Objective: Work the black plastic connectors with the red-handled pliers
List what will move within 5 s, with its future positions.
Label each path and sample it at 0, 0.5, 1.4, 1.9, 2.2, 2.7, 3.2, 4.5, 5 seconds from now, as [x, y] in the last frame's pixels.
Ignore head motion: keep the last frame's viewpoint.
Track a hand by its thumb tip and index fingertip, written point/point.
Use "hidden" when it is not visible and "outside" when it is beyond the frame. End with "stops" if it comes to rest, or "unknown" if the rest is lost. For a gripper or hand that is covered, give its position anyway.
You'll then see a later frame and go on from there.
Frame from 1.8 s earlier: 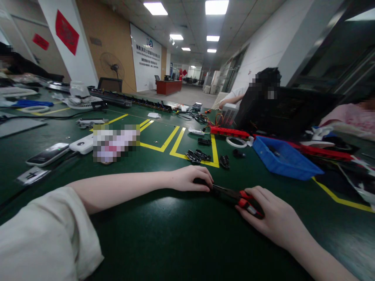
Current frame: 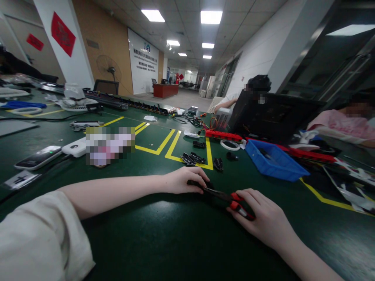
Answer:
left hand: [202, 193]/[206, 191] [203, 190]/[207, 190] [198, 193]/[203, 195] [201, 207]/[201, 197] [200, 203]/[199, 196] [200, 200]/[205, 196] [202, 200]/[205, 193] [203, 198]/[208, 193] [204, 203]/[211, 185]
right hand: [233, 207]/[234, 195] [232, 206]/[235, 194] [233, 202]/[234, 187] [232, 205]/[232, 188] [232, 205]/[231, 189] [232, 206]/[231, 190] [233, 208]/[233, 191] [233, 209]/[231, 196] [231, 210]/[230, 198]

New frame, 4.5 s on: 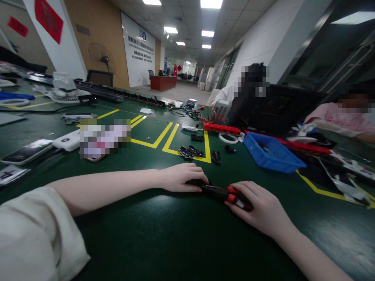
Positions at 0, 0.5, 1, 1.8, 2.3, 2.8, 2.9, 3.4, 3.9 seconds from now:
left hand: [201, 191]/[207, 186] [202, 196]/[209, 178] [203, 195]/[202, 180] stops

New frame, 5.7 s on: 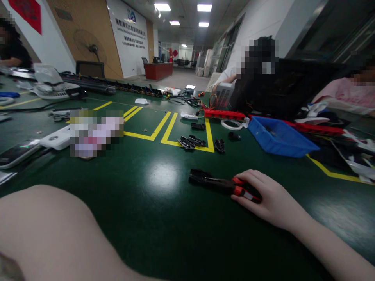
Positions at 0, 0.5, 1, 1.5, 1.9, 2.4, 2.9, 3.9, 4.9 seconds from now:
right hand: [234, 195]/[233, 182] [235, 195]/[235, 181] [238, 190]/[239, 173] [236, 187]/[235, 170] [234, 190]/[233, 173] [233, 194]/[235, 180] stops

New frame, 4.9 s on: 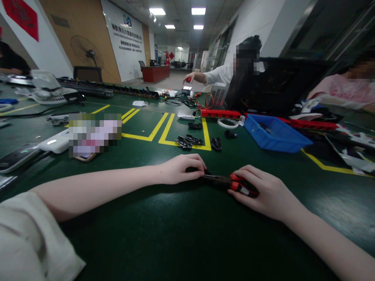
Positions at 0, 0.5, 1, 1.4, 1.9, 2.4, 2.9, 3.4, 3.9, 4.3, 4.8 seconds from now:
left hand: [203, 175]/[205, 177] [203, 176]/[203, 178] [202, 184]/[203, 181] [203, 183]/[203, 181] [201, 183]/[202, 181] [201, 177]/[203, 180] [201, 177]/[201, 180] [201, 184]/[204, 180] [202, 183]/[205, 180] [203, 183]/[206, 179] [203, 180]/[215, 167]

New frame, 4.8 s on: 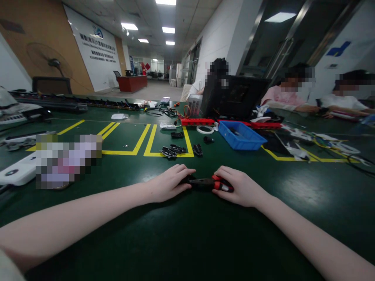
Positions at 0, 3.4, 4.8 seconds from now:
left hand: [190, 185]/[199, 172] [189, 186]/[192, 181] [189, 188]/[191, 185]
right hand: [215, 190]/[215, 181] [259, 211]/[260, 222] [218, 190]/[221, 176]

